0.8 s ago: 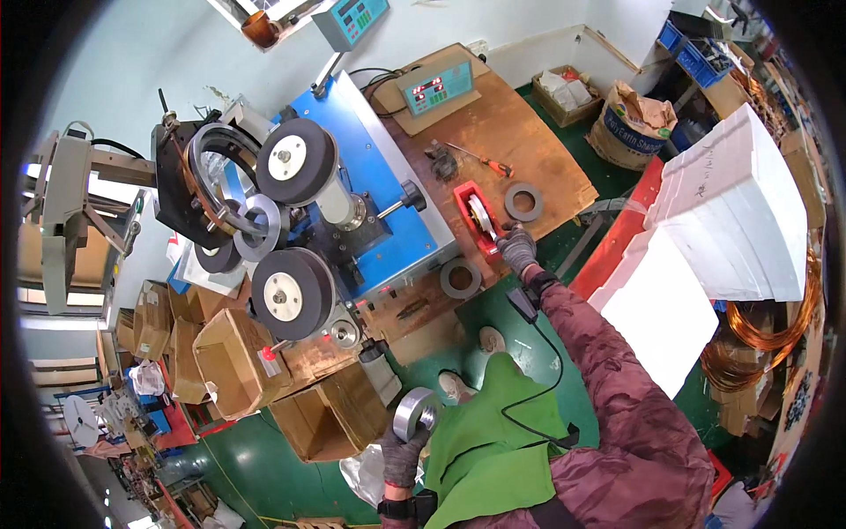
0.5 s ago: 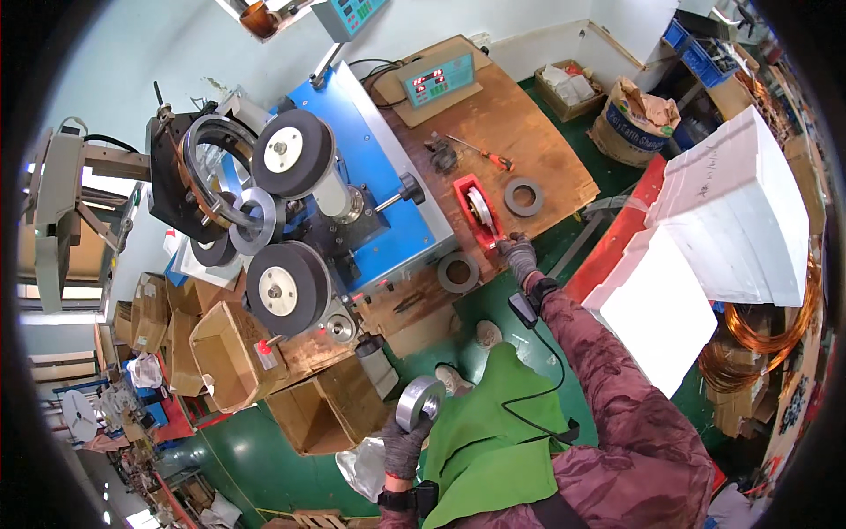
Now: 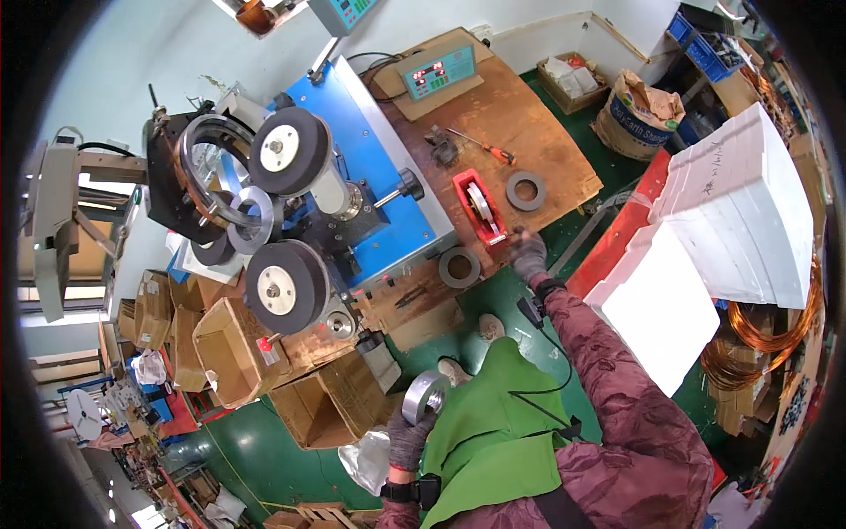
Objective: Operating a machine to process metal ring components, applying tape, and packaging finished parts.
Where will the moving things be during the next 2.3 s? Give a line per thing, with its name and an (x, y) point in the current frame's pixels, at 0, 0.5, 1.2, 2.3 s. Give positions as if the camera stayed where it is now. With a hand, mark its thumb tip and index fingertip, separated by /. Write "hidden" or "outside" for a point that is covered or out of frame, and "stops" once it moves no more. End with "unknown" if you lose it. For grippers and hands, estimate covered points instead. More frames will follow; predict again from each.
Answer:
shiny metal ring: (426, 397) (421, 383) (434, 386) (237, 376)
left hand: (431, 415)/(420, 406) (430, 403)/(414, 387) (437, 401)/(424, 381) (252, 384)/(252, 375)
right hand: (505, 246)/(511, 231) (493, 286)/(486, 262) (446, 385)/(431, 357) (505, 326)/(508, 321)

